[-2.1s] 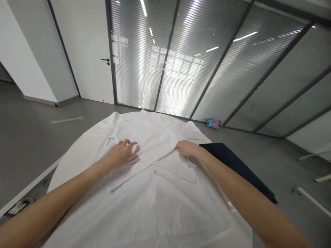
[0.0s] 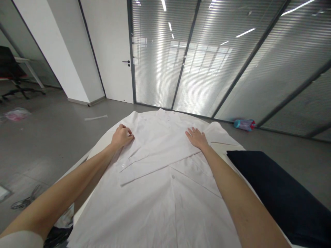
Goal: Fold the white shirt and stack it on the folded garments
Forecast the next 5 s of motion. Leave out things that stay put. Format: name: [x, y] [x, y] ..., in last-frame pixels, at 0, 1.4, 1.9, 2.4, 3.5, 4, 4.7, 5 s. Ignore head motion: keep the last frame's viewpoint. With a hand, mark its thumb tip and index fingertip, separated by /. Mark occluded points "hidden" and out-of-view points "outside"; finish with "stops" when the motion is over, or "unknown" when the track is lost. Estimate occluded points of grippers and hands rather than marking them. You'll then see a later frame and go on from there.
left hand: [133, 136]/[131, 136] [129, 132]/[126, 133] [131, 134]/[128, 133] [131, 135]/[131, 130] [131, 137]/[130, 131] [126, 137]/[129, 132] [142, 128]/[143, 126] [151, 132]/[149, 125]
right hand: [186, 133]/[188, 129] [144, 127]/[144, 129] [137, 118]/[140, 118] [138, 115]/[141, 114] [212, 175]/[211, 171] [221, 170]/[220, 171] [198, 176]/[199, 162] [196, 180]/[198, 163]

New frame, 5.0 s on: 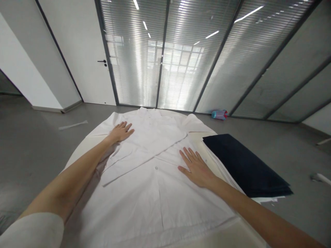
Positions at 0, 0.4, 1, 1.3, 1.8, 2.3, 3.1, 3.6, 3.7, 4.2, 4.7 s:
white button-up shirt: [155, 158] [156, 159] [155, 157] [155, 157] [155, 161] [153, 164] [156, 173] [151, 181] [151, 179] [151, 180] [150, 178]
left hand: [134, 130]/[132, 124] [134, 130]/[134, 125] [130, 142]/[130, 135] [126, 149]/[131, 139] [114, 182]/[121, 166] outside/[82, 239] outside outside outside outside outside
right hand: [179, 166]/[179, 151] [178, 144]/[179, 139] [171, 130]/[177, 125] [164, 135]/[166, 127] [169, 147]/[169, 138] [206, 203]/[199, 184] [240, 212]/[242, 205] outside/[243, 238] [248, 246]/[240, 235] outside/[234, 228] outside

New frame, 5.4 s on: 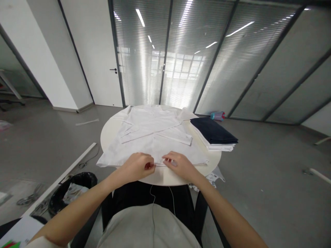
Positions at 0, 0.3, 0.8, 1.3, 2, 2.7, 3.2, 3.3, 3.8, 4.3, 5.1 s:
white button-up shirt: [154, 133] [155, 133] [153, 132] [154, 134] [153, 133] [154, 136] [154, 137] [154, 137] [154, 134] [154, 136] [155, 144]
left hand: [152, 165]/[150, 170] [170, 168]/[167, 171] [190, 148]/[202, 139] [189, 146]/[185, 148] [173, 153]/[168, 153] [182, 145]/[184, 137] [171, 142]/[174, 132] [172, 136]/[170, 127] [183, 134]/[186, 133] [175, 130]/[178, 129] [148, 103]/[147, 103]
right hand: [165, 160]/[162, 159] [202, 153]/[202, 157] [197, 152]/[197, 154] [182, 116]/[184, 118] [161, 118]/[161, 117] [169, 121]/[169, 116] [168, 120]/[169, 118] [168, 121]/[168, 119] [175, 113]/[173, 114] [170, 119]/[168, 118] [160, 103]/[160, 105]

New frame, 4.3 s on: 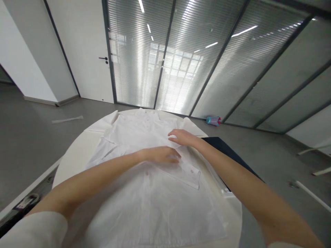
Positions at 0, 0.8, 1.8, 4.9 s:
left hand: [178, 163]/[182, 159] [141, 110]/[140, 110] [142, 119]/[145, 114] outside
right hand: [169, 139]/[167, 137] [157, 111]/[156, 113] [144, 121]/[144, 116] [151, 121]/[152, 116]

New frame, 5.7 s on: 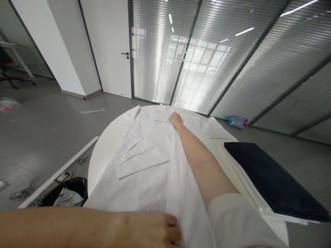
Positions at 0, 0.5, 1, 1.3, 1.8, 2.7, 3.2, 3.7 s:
left hand: outside outside [201, 221]/[196, 209] [204, 236]/[215, 201] [200, 231]/[218, 232] outside [197, 235]/[212, 237] unknown
right hand: [172, 119]/[171, 118] [171, 119]/[170, 118] [169, 112]/[169, 117] [165, 119]/[168, 117] [165, 115]/[169, 113] [171, 162]/[163, 144] [166, 123]/[166, 116] [163, 117]/[168, 118]

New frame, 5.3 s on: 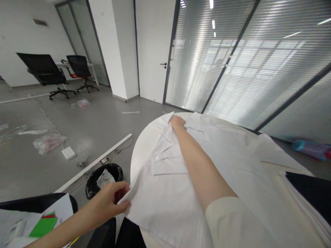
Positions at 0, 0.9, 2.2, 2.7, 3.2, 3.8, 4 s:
left hand: [128, 203]/[126, 200] outside outside [208, 191]/[207, 165] [207, 202]/[209, 175] [206, 211]/[207, 179] [201, 233]/[209, 197]
right hand: [172, 120]/[173, 120] [198, 126]/[199, 126] [199, 126]/[200, 125] [196, 126]/[201, 125] [200, 128]/[202, 127] [177, 124]/[186, 121] [178, 123]/[186, 119]

